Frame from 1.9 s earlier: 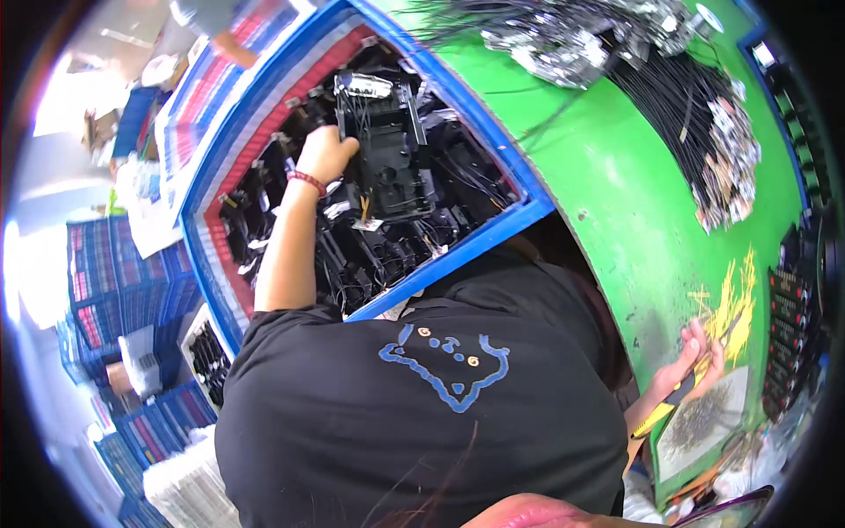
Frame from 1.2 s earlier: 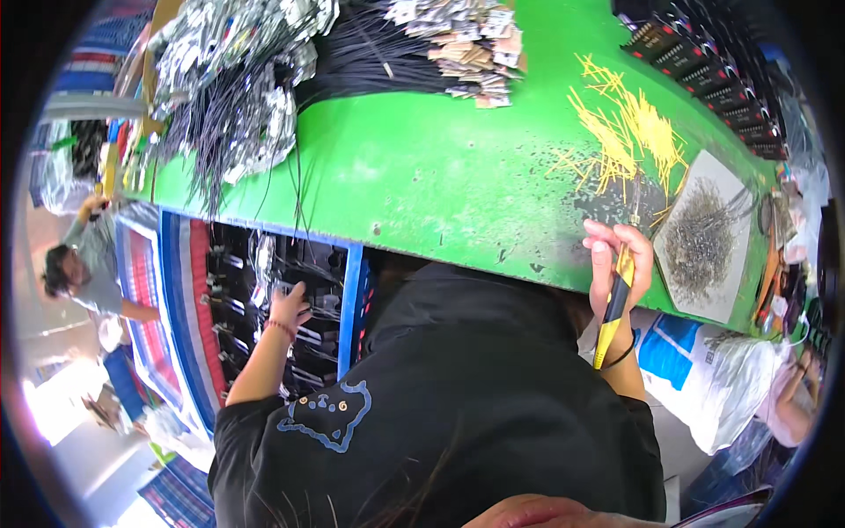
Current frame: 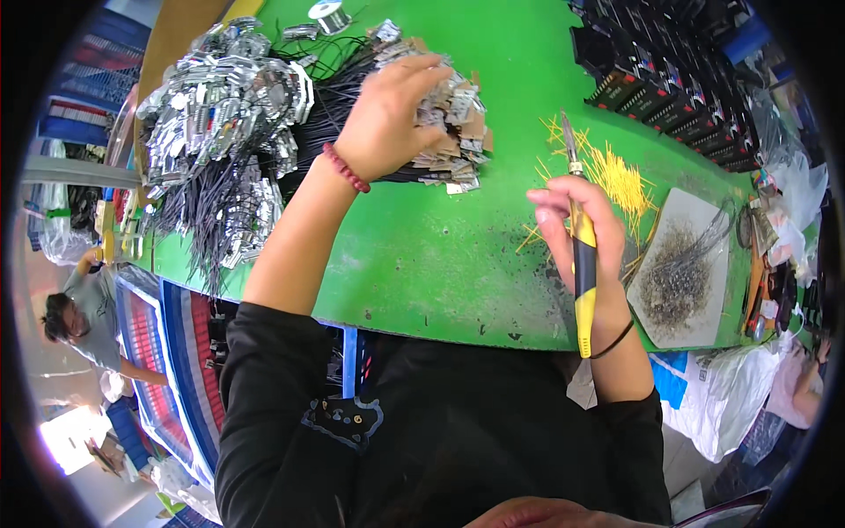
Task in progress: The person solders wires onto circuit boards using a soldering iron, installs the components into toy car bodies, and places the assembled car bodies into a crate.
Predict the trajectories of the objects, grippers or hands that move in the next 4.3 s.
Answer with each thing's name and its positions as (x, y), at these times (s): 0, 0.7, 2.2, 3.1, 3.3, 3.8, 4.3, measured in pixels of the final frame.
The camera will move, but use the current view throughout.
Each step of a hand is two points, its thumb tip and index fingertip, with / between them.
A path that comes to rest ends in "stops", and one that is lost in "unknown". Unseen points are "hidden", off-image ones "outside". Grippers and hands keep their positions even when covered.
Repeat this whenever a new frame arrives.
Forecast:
yellow and black soldering iron: (582, 238) (565, 293) (644, 357) (683, 348) (686, 343) (624, 338) (599, 337)
left hand: (431, 115)/(438, 76) (422, 170)/(433, 160) (545, 244)/(546, 235) (507, 211)/(519, 208) (499, 226)/(510, 219) (507, 287)/(507, 286) (507, 282)/(507, 283)
right hand: (543, 218)/(554, 190) (523, 268)/(540, 240) (633, 330)/(646, 311) (676, 325)/(680, 315) (678, 323)/(686, 313) (613, 333)/(616, 313) (576, 328)/(585, 311)

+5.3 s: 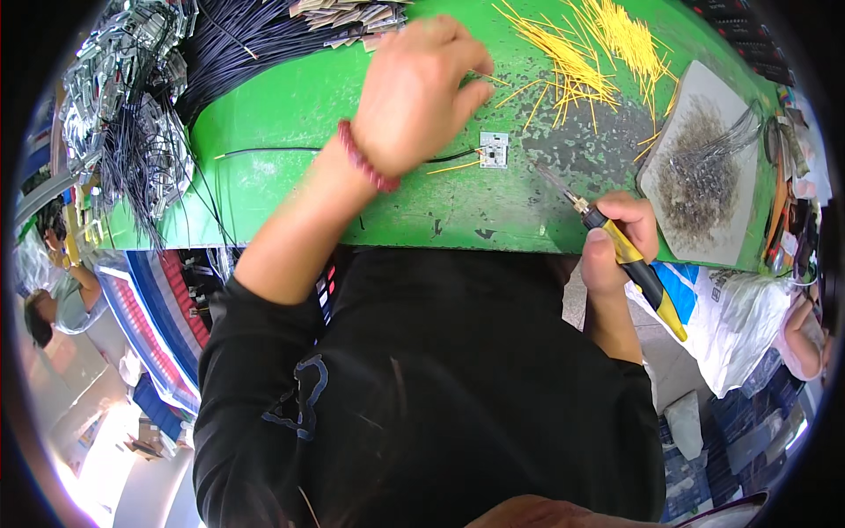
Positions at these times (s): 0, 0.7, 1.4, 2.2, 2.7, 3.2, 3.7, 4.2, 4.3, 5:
yellow and black soldering iron: (621, 246) (626, 241) (608, 238) (597, 238) (567, 225) (581, 206) (579, 205) (780, 360) (787, 405) (665, 251)
short yellow wire: (496, 81) (502, 85) hidden hidden hidden (453, 174) stops
chrome toy car light piece with black wires: hidden hidden hidden hidden hidden hidden (85, 93) (179, 6) hidden outside
left hand: (482, 89)/(474, 81) (486, 81)/(483, 67) (463, 163)/(465, 161) (472, 165)/(471, 165) (475, 175)/(469, 171) (145, 82)/(142, 83) unknown
right hand: (591, 232)/(604, 207) (599, 224)/(609, 203) (579, 225)/(589, 202) (561, 225)/(577, 203) (528, 171)/(524, 156) (545, 161)/(548, 132) (544, 160)/(547, 133) (773, 301)/(812, 279) unknown

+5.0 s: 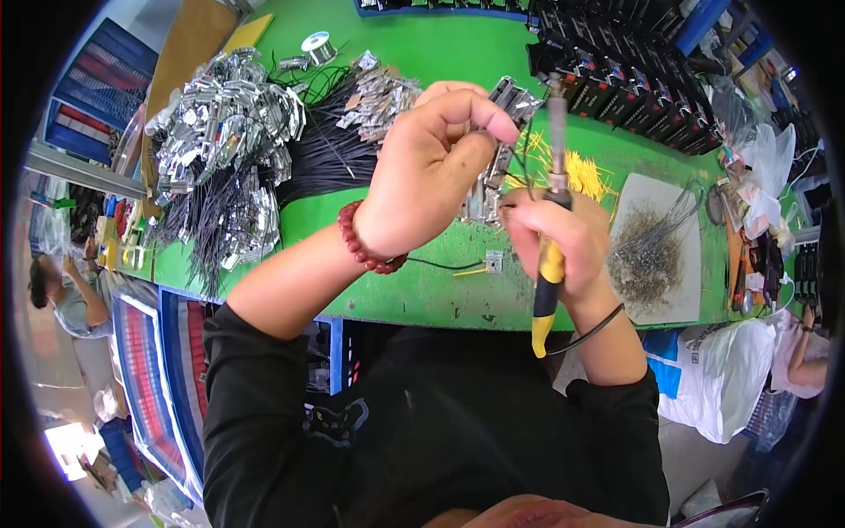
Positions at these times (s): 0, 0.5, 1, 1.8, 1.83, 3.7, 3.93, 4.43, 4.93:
yellow and black soldering iron: (553, 251) (540, 280) (543, 293) (550, 296) (551, 295) (665, 317) (664, 317) (646, 313) (582, 307)
chrome toy car light piece with black wires: (499, 148) (337, 224) (333, 226) (331, 218) stops
left hand: (484, 140)/(506, 137) (332, 220)/(335, 211) (486, 280)/(492, 266) (495, 277)/(496, 271) (496, 275)/(495, 271) (486, 271)/(489, 265) (486, 268)/(487, 264) (494, 265)/(493, 261) (493, 262)/(493, 260)
right hand: (507, 215)/(515, 202) (524, 260)/(518, 246) (511, 276)/(518, 258) (514, 279)/(530, 256) (514, 279)/(531, 255) (652, 296)/(658, 286) (650, 295)/(656, 286) (633, 295)/(641, 287) (557, 297)/(566, 286)

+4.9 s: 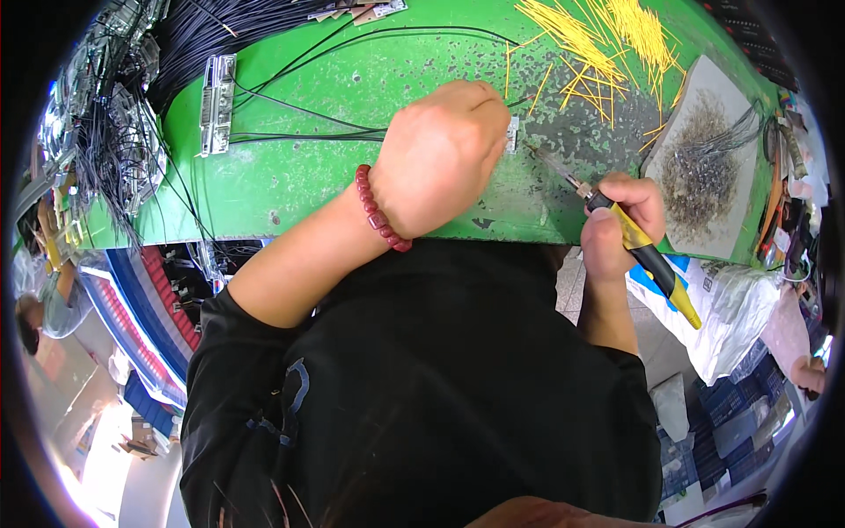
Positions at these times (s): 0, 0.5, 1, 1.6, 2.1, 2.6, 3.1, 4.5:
yellow and black soldering iron: (630, 234) (623, 227) (620, 225) (620, 225) (648, 228) (637, 218) (625, 218) (641, 226)
right hand: (596, 209)/(608, 188) (580, 206)/(596, 185) (579, 204)/(594, 186) (581, 202)/(595, 184) (639, 206)/(626, 182) (604, 193)/(617, 178) (588, 194)/(604, 180) (621, 199)/(629, 181)

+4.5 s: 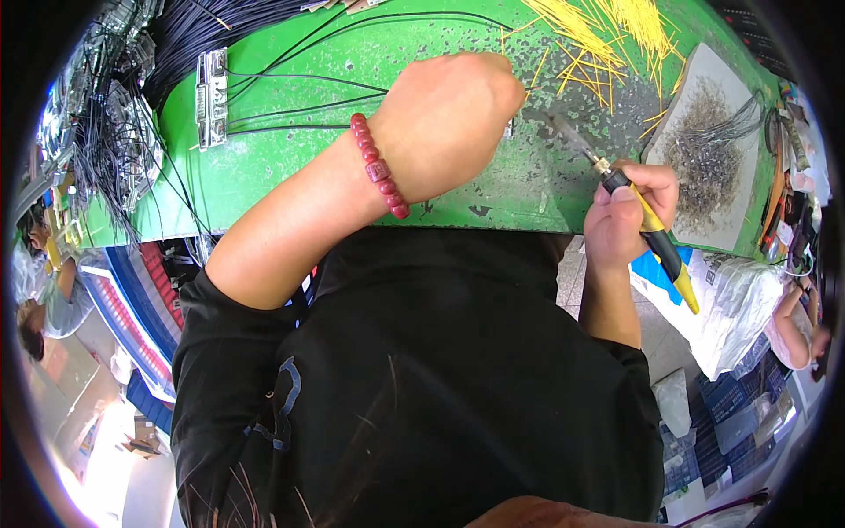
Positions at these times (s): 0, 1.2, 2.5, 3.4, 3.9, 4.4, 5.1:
yellow and black soldering iron: (643, 214) (600, 175) (640, 206) (635, 201) (628, 204) (633, 205) (639, 207)
right hand: (621, 186)/(630, 168) (544, 125)/(576, 94) (613, 180)/(618, 163) (600, 179)/(612, 166) (589, 181)/(607, 165) unknown

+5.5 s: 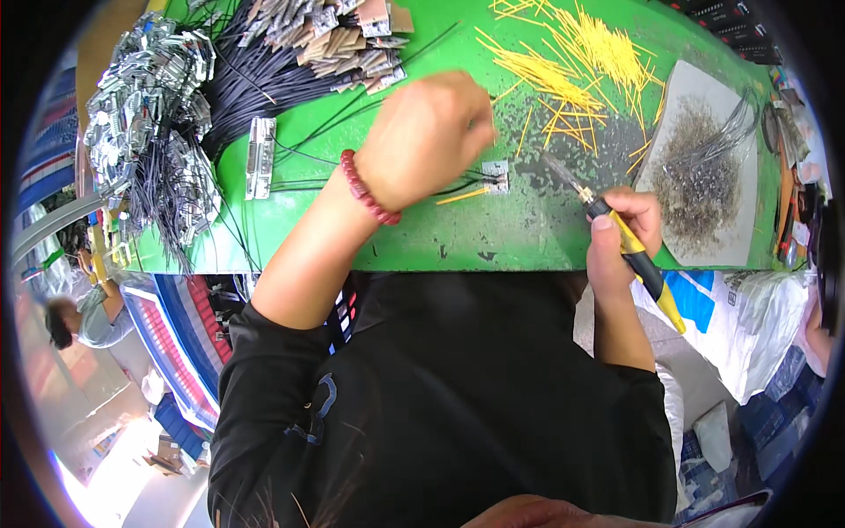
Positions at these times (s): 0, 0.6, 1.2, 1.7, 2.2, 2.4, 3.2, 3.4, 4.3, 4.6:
yellow and black soldering iron: (625, 239) (620, 236) (571, 217) (581, 221) (585, 237) (573, 235) (578, 211) (522, 208) (698, 264) (719, 266)
left hand: (480, 134)/(473, 123) (440, 35)/(433, 33) (471, 189)/(465, 182) (469, 195)/(458, 191) (468, 198)/(457, 194) (472, 203)/(465, 199) (472, 198)/(462, 192) (466, 199)/(455, 193) (477, 191)/(475, 188) (468, 191)/(466, 188)
right hand: (593, 216)/(609, 202) (593, 216)/(607, 202) (505, 189)/(534, 142) (518, 189)/(547, 154) (520, 199)/(550, 171) (511, 202)/(535, 172) (528, 185)/(531, 150) (506, 190)/(480, 171) (696, 251)/(681, 198) (711, 237)/(717, 227)

